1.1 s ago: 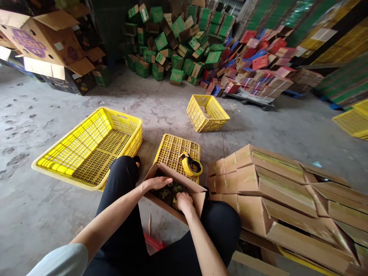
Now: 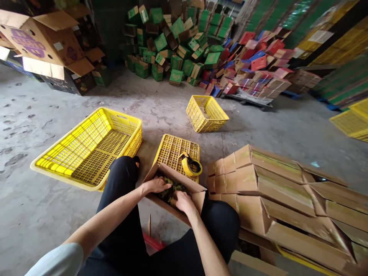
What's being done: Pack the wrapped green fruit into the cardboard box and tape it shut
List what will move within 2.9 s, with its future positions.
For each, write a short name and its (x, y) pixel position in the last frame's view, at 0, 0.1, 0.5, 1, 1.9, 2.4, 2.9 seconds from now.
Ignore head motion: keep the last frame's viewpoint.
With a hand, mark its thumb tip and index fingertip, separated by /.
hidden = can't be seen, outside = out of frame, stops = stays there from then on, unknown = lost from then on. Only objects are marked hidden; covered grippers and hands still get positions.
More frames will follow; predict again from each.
left hand: (168, 188)/(166, 191) (168, 189)/(166, 192) (166, 185)/(162, 186) (164, 191)/(162, 192) (161, 194)/(157, 196) (162, 196)/(163, 191) (159, 194)/(156, 195)
right hand: (177, 199)/(174, 196) (180, 198)/(177, 192) (185, 195)/(181, 192) (183, 195)/(180, 194) (174, 198)/(169, 191) (169, 192)/(168, 190) (177, 190)/(171, 188)

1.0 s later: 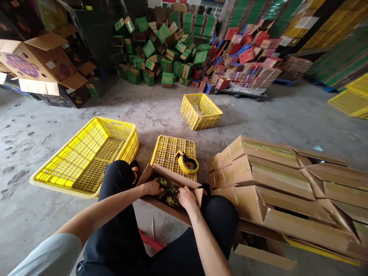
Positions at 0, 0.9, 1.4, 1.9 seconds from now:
left hand: (162, 191)/(160, 192) (159, 194)/(155, 197) (160, 196)/(161, 191) (156, 194)/(153, 196)
right hand: (180, 193)/(178, 193) (172, 197)/(167, 191) (167, 192)/(165, 190) (173, 189)/(168, 188)

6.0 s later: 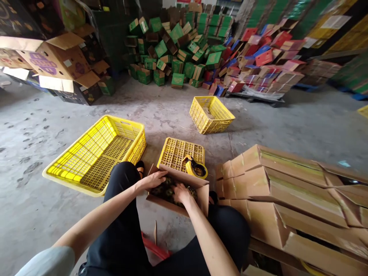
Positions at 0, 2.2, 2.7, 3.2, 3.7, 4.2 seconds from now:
wrapped green fruit: (171, 191) (181, 196) (181, 195) (182, 194) (178, 194) (177, 193)
left hand: (164, 178)/(168, 172) (174, 192)/(181, 191) (170, 198)/(176, 198) (175, 202)/(180, 206) (168, 198)/(176, 200) (160, 189)/(169, 184)
right hand: (176, 194)/(171, 187) (192, 193)/(187, 188) (192, 200)/(188, 198) (185, 204)/(187, 201) (184, 200)/(181, 200) (188, 201)/(184, 190)

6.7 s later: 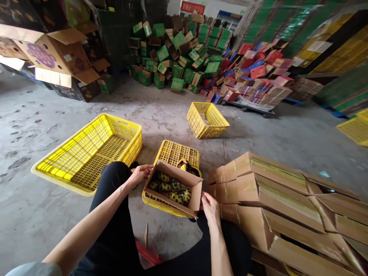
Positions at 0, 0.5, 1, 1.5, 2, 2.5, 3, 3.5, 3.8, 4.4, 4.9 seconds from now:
left hand: (151, 171)/(155, 168) (153, 174)/(157, 169) (154, 176)/(158, 173) (154, 177)/(159, 174) (153, 179)/(160, 175) (154, 179)/(162, 176) (154, 182)/(162, 176) (154, 182)/(162, 177) stops

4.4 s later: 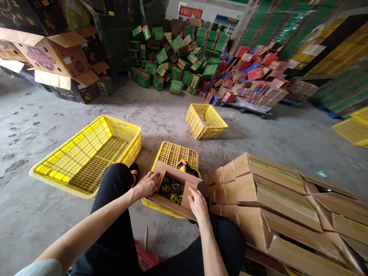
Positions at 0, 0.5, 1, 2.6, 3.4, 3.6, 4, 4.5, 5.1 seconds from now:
left hand: (154, 187)/(162, 179) (153, 186)/(161, 179) (153, 186)/(161, 180) (154, 178)/(152, 170) (143, 195)/(149, 184) (148, 193)/(150, 184) (148, 187)/(147, 180) (146, 190)/(146, 177) (144, 190)/(146, 175)
right hand: (191, 196)/(187, 188) (191, 196)/(187, 187) (191, 196)/(187, 188) (197, 192)/(199, 186) (199, 216)/(195, 198) (195, 217)/(194, 202) (193, 210)/(191, 203) (194, 207)/(191, 203) (193, 204)/(191, 207)

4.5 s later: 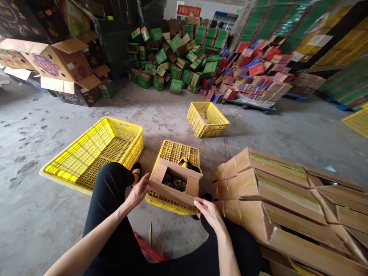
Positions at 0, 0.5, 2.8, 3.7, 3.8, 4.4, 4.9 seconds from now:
left hand: (148, 186)/(149, 174) (147, 187)/(148, 173) (161, 201)/(168, 185) (164, 196)/(168, 186) stops
right hand: (196, 201)/(193, 198) (195, 199)/(193, 202) (205, 236)/(199, 226) (199, 181)/(206, 174) (199, 178)/(201, 171) (194, 185)/(192, 185) (194, 186)/(192, 186)

